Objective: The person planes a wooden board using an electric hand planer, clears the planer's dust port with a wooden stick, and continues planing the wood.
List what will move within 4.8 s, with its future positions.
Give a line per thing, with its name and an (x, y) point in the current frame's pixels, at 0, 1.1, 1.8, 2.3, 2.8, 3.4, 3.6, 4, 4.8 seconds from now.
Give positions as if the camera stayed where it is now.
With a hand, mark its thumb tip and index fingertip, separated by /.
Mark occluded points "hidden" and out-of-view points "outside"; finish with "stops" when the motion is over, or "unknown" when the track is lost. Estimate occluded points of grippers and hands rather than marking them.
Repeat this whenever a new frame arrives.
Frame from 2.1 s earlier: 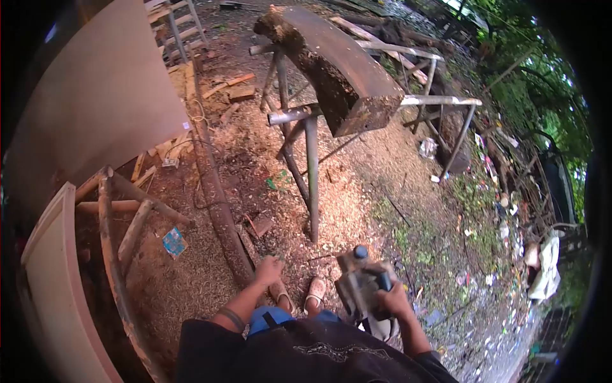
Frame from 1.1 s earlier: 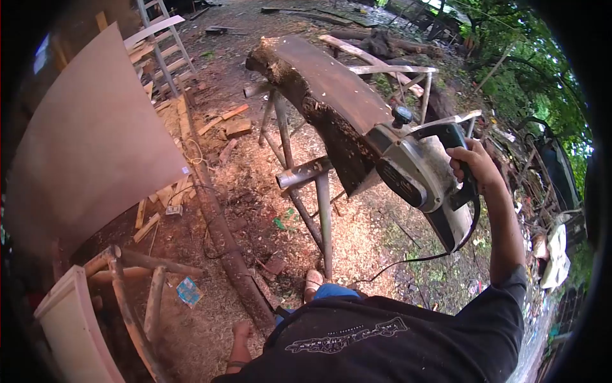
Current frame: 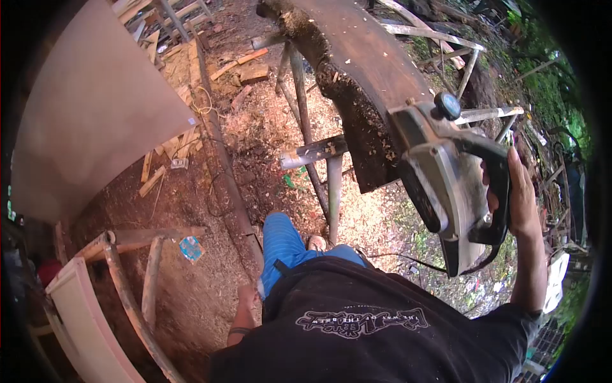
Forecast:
electric hand planer: (447, 180) (345, 22) outside (377, 68) (367, 61) outside outside (365, 39) outside
left hand: (251, 281)/(254, 288) (240, 183)/(240, 189) (218, 173)/(220, 177) (241, 200)/(241, 205) (242, 173)/(240, 179) (213, 157)/(214, 163) (213, 154)/(212, 161) (232, 173)/(230, 179) (222, 174)/(221, 181)
right hand: (514, 144)/(488, 165) outside/(381, 11) outside (425, 41)/(424, 79) (420, 26)/(425, 54) outside outside (398, 12)/(407, 53) outside

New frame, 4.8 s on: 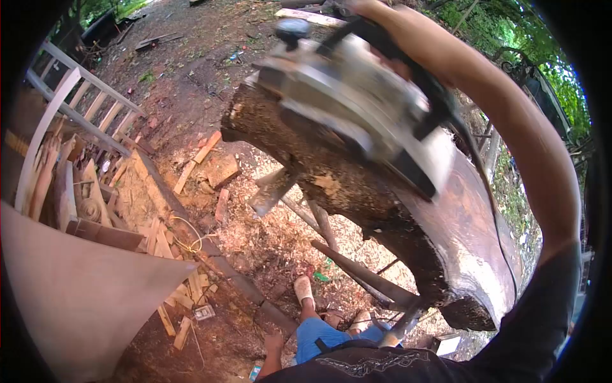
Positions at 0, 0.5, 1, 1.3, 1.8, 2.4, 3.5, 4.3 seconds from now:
electric hand planer: (356, 105) (359, 112) (522, 297) (515, 252) (366, 65) (505, 243) (320, 55) (447, 184)
left hand: (277, 332)/(278, 337) (260, 330)/(263, 333) (301, 326)/(302, 330) (295, 325)/(294, 329) (272, 315)/(274, 320) (284, 325)/(281, 328) (252, 325)/(255, 328) (247, 318)/(248, 320)
right hand: (361, 4)/(374, 47) outside/(359, 49) (561, 294)/(546, 300) (565, 240)/(551, 256) outside/(341, 9) (552, 188)/(539, 221) outside/(330, 12) (506, 163)/(494, 135)

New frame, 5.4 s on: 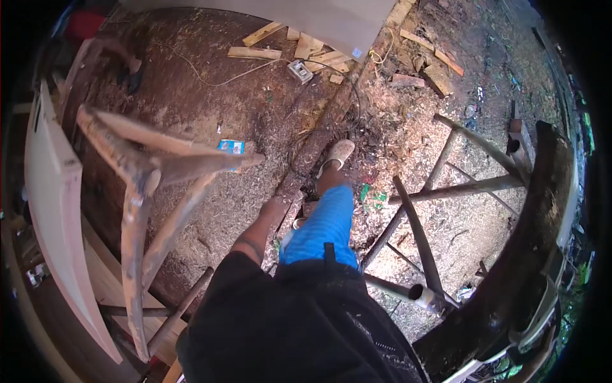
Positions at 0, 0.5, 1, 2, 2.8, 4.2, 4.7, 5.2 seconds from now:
electric hand planer: (534, 316) hidden hidden (535, 308) (547, 320) (554, 323) (550, 313) (553, 317)
pointed wooden stick: hidden hidden hidden (277, 96) (453, 14) (422, 25) (407, 17) (407, 48)
left hand: (282, 206)/(276, 207) (298, 111)/(292, 107) (301, 122)/(295, 114) (285, 85)/(285, 90) (465, 6)/(462, 17) (427, 17)/(422, 27) (420, 18)/(413, 28) (422, 44)/(414, 57)
right hand: (555, 330)/(553, 322) (557, 209)/(557, 216) (561, 249)/(561, 252) (545, 335)/(539, 338) (550, 334)/(547, 333) (554, 335)/(552, 337) (552, 332)/(551, 335) unknown

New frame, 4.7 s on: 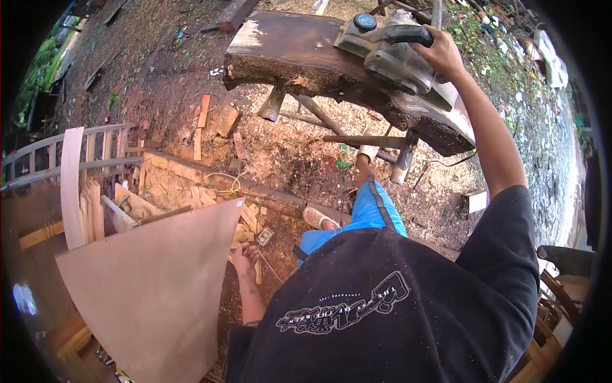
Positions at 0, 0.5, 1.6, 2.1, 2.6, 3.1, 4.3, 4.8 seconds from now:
electric hand planer: (392, 57) (396, 54) (403, 50) (425, 71) (421, 72) (419, 70) (402, 82) (425, 79)
pointed wooden stick: (245, 251) (260, 245) (272, 232) (181, 183) outside hidden outside outside
left hand: (240, 244)/(248, 244) (253, 236)/(261, 237) (268, 223)/(274, 226) (203, 153)/(203, 131) outside unknown
right hand: (413, 41)/(418, 29) (410, 30)/(411, 36) (401, 85)/(414, 75) (394, 103)/(409, 100) (409, 115)/(412, 107) (410, 113)/(412, 107) (408, 114)/(407, 103) (411, 115)/(412, 105)

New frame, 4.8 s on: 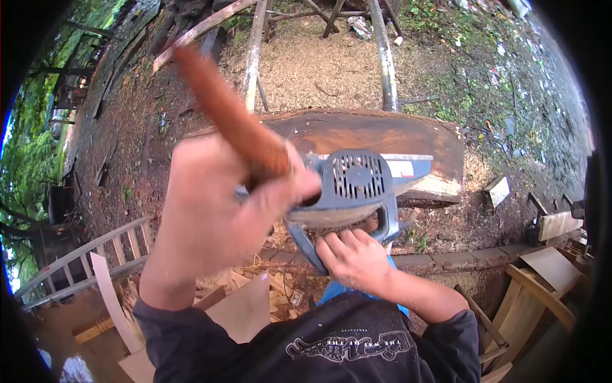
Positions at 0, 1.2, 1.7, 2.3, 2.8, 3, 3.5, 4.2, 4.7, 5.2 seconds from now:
electric hand planer: (349, 191) (332, 200) (327, 208) (331, 211) (322, 206) (304, 203) (298, 201) (324, 154) (322, 159) (330, 133)
pointed wooden stick: (244, 129) (251, 100) (266, 93) (306, 110) (65, 227) (92, 329) (247, 362) (274, 365) (263, 377) (234, 350)
left hand: (310, 182)/(288, 174) (294, 83)/(276, 108) (298, 73)/(267, 92) (325, 87)/(281, 100) unknown
right hand: (333, 258)/(330, 248) (329, 259)/(328, 248) (328, 259)/(327, 248) (330, 258)/(329, 247) (317, 255)/(324, 236) (310, 235)/(317, 211) (308, 196)/(308, 170) (323, 137)/(335, 126) (315, 143)/(327, 128) (326, 120)/(347, 72)

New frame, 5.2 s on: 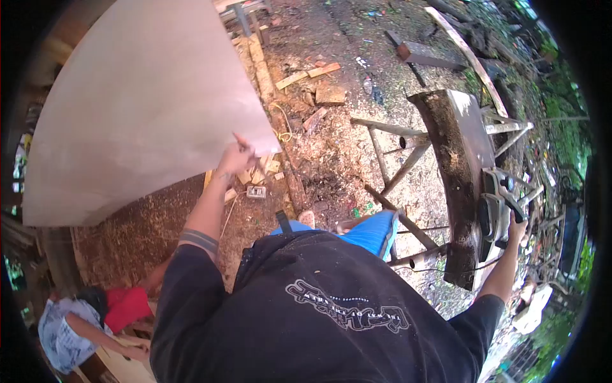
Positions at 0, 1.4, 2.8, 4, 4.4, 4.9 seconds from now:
electric hand planer: (497, 209) (503, 215) (488, 228) (493, 181) (491, 166) (496, 161)
pointed wooden stick: (251, 155) (430, 121) hidden hidden hidden hidden
left hand: (252, 146)/(249, 147) (436, 129)/(432, 133) (525, 219)/(521, 220) (503, 170)/(502, 170) (507, 160)/(507, 159) (511, 160)/(509, 157)
right hand: (512, 210)/(524, 215) (511, 214)/(516, 227) (254, 221)/(249, 230) (378, 158)/(383, 166) (385, 144)/(391, 147) (381, 130)/(383, 129)

